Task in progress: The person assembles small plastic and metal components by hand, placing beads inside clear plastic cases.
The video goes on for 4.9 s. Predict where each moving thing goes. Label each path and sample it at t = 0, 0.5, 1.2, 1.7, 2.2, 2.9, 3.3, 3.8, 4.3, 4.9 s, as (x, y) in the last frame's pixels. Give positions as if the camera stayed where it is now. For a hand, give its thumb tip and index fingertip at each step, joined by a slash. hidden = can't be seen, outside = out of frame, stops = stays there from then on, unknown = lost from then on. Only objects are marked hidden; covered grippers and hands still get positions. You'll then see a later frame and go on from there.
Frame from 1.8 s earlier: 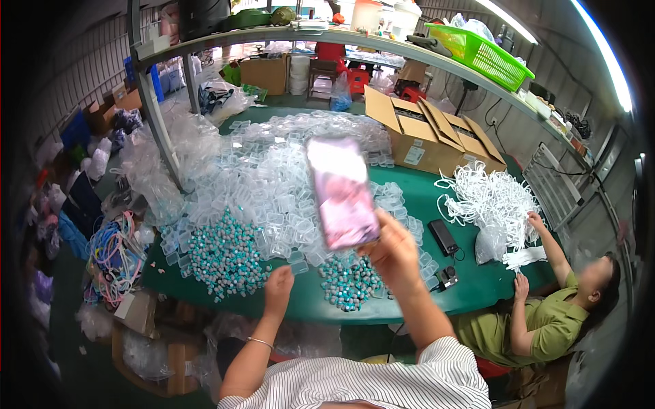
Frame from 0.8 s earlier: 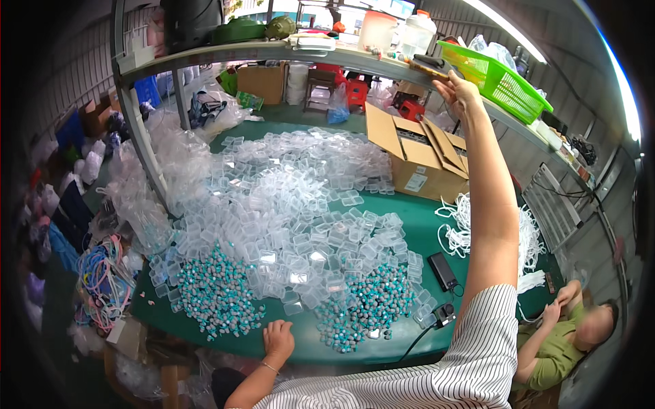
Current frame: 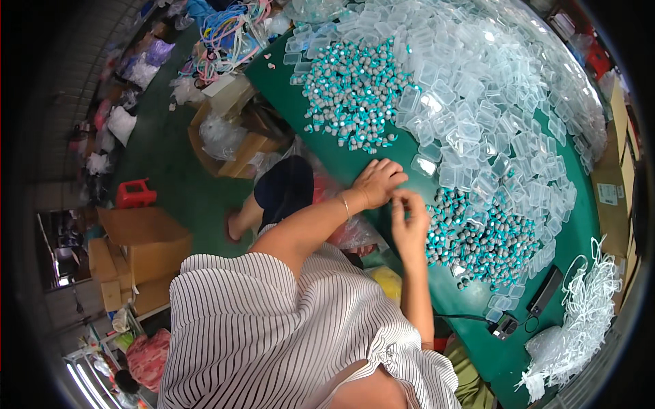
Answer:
clear plastic bag: (353, 233) (353, 233) (350, 233) (321, 232) (316, 233) (329, 237) (328, 238) (332, 237) (328, 240) (338, 236)
beige plastic bin: hidden hidden hidden hidden hidden (282, 241) (285, 243) (295, 236) (294, 238) (307, 234)
left hand: (394, 188)/(404, 179) (392, 189)/(403, 178) (387, 182)/(401, 177) (385, 179)/(401, 177) stops
right hand: (396, 200)/(397, 195) (389, 202)/(389, 197) (330, 240)/(331, 232) (274, 246)/(283, 231) (270, 213)/(276, 203) (304, 236)/(304, 228) (311, 211)/(311, 200) (313, 247)/(321, 239) (310, 243)/(312, 236) (326, 228)/(328, 220)

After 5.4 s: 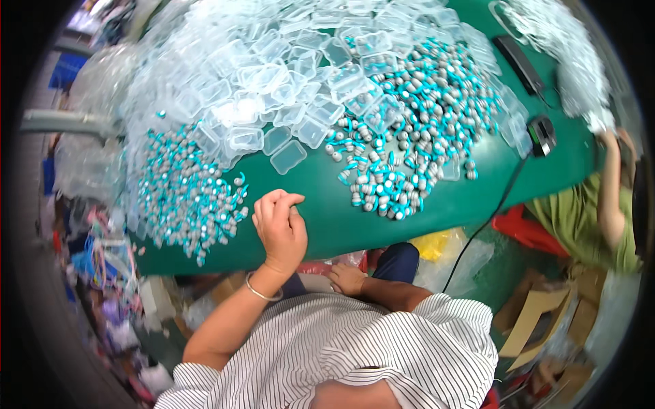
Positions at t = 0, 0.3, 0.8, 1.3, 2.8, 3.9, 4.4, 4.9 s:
clear plastic bag: (333, 265) (350, 250) (293, 283) stops
clear plastic case: (283, 149) (283, 149) (283, 149) (283, 149) (283, 149) (303, 195) (302, 216) (298, 229)
teal and grey earplug: hidden hidden hidden hidden hidden (302, 200) (305, 213) hidden
teal and grey earplug: hidden hidden hidden hidden hidden (319, 191) (314, 216) hidden
left hand: (291, 210)/(297, 199) (318, 218)/(323, 215) (322, 208)/(327, 207) (286, 218)/(290, 216) (277, 200)/(273, 196) (301, 215)/(293, 195) (304, 215)/(291, 188) (302, 229)/(297, 216)
right hand: (332, 286)/(329, 276) (341, 281)/(338, 271) (320, 195)/(319, 187) (341, 119)/(332, 107) (337, 148)/(330, 145) (319, 180)/(314, 163) (318, 205)/(310, 197) (315, 228)/(306, 215)

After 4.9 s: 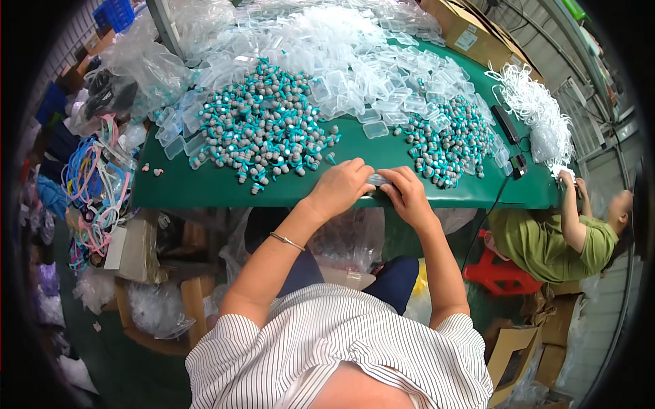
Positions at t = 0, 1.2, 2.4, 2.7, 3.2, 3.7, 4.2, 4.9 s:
clear plastic case: (372, 124) (363, 139) (375, 157) (371, 154) (374, 161) (374, 174) hidden hidden
clear plastic case: hidden hidden hidden hidden hidden (392, 115) (390, 121) (377, 171)
teal and grey earplug: hidden hidden (398, 141) (379, 164) (380, 169) hidden hidden hidden
left hand: (370, 189)/(371, 175) (335, 170)/(336, 158) (369, 166)/(365, 160) (370, 169)/(367, 159) (371, 180)/(367, 153) (371, 178)/(365, 171) (369, 220)/(363, 214) (346, 151)/(344, 147)
right hand: (382, 188)/(381, 174) (367, 150)/(373, 133) (395, 140)/(397, 135) (385, 164)/(385, 159) (385, 151)/(382, 141) (377, 181)/(379, 170) (403, 122)/(399, 113) (417, 131)/(415, 127)

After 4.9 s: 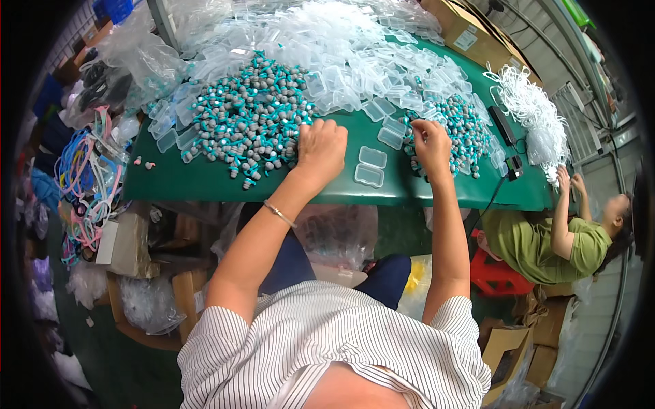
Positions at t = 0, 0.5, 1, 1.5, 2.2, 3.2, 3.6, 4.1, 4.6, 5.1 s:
clear plastic case: (370, 167) (370, 167) (372, 165) (372, 173) (368, 188) hidden hidden hidden hidden hidden
clear plastic case: (392, 133) (392, 133) (392, 133) (392, 133) (392, 133) (383, 138) (377, 139) (373, 139) (364, 159) (364, 159)
teal and grey earplug: hidden (402, 120) (373, 176) (374, 182) hidden hidden hidden hidden hidden hidden
left hand: (339, 146)/(337, 143) (345, 157)/(345, 151) (363, 177)/(363, 165) (366, 186)/(365, 158) (364, 190)/(356, 189) (334, 138)/(335, 136) (332, 138)/(335, 137) (334, 138)/(336, 137) (335, 140)/(339, 138) (360, 167)/(359, 162)
right hand: (412, 128)/(410, 124) (406, 123)/(406, 120) (384, 176)/(379, 170) (382, 168)/(387, 154) (376, 165)/(376, 158) (379, 155)/(390, 123) (375, 158)/(387, 125) (371, 157)/(383, 123) (384, 138)/(391, 134) (392, 134)/(392, 127)

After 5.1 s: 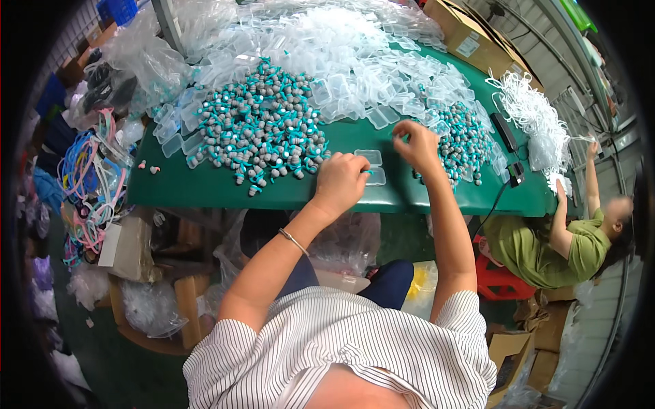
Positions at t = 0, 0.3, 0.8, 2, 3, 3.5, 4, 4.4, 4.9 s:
clear plastic case: (382, 117) (382, 117) (382, 117) (372, 133) (369, 146) (367, 153) (367, 153) (364, 152) (368, 171)
teal and grey earplug: (401, 138) (375, 174) (377, 182) hidden hidden hidden hidden hidden hidden
teal and grey earplug: hidden hidden hidden hidden hidden hidden (364, 164) (365, 162) (363, 178)
teal and grey earplug: hidden hidden hidden hidden hidden hidden (381, 156) (372, 166) (374, 179)
left hand: (366, 174)/(365, 169) (367, 180)/(363, 170) (368, 188)/(365, 156) (332, 219)/(331, 215) (330, 189)/(335, 183) (339, 181)/(340, 174) (360, 167)/(359, 159) (364, 165)/(362, 150) (363, 186)/(359, 157)
right hand: (397, 141)/(397, 134) (380, 176)/(378, 167) (381, 171)/(380, 157) (371, 144)/(375, 142) (367, 161)/(378, 165) (411, 148)/(415, 146) (386, 163)/(386, 157) (383, 167)/(378, 160) (377, 165)/(378, 154)

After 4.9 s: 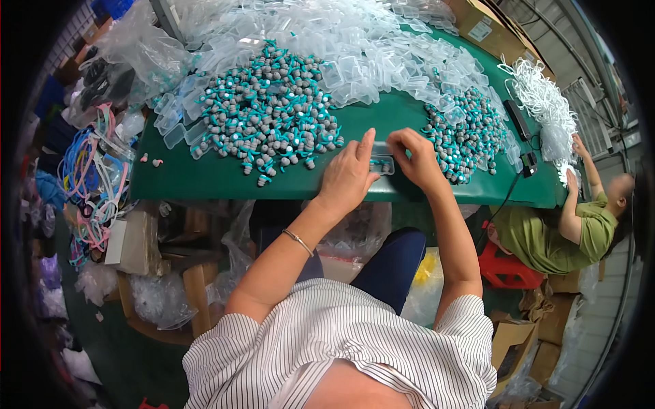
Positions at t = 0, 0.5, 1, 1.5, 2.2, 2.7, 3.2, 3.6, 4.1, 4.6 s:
clear plastic case: (380, 160) (381, 167) (431, 164) (430, 164) (430, 169) (432, 172) (433, 176) (436, 180) (435, 179) (398, 234)
heap of clear plastic cases: (363, 49) (363, 49) (363, 49) (378, 64) (371, 69) (361, 81) (356, 64) (343, 56) (362, 60) (362, 60)
left hand: (374, 175)/(370, 144) (375, 170)/(370, 165) (421, 167)/(418, 164) (422, 182)/(417, 173) (423, 188)/(418, 179) (420, 188)/(418, 184) (432, 191)/(422, 184) (432, 194)/(425, 186) (429, 190)/(423, 180) (391, 244)/(388, 230)
right hand: (388, 153)/(389, 141) (382, 178)/(382, 164) (490, 86)/(497, 91) (467, 72)/(472, 78) (414, 61)/(409, 58) (423, 42)/(436, 45) (384, 58)/(381, 50) (323, 23)/(326, 10) (339, 35)/(348, 22) (401, 141)/(401, 133)

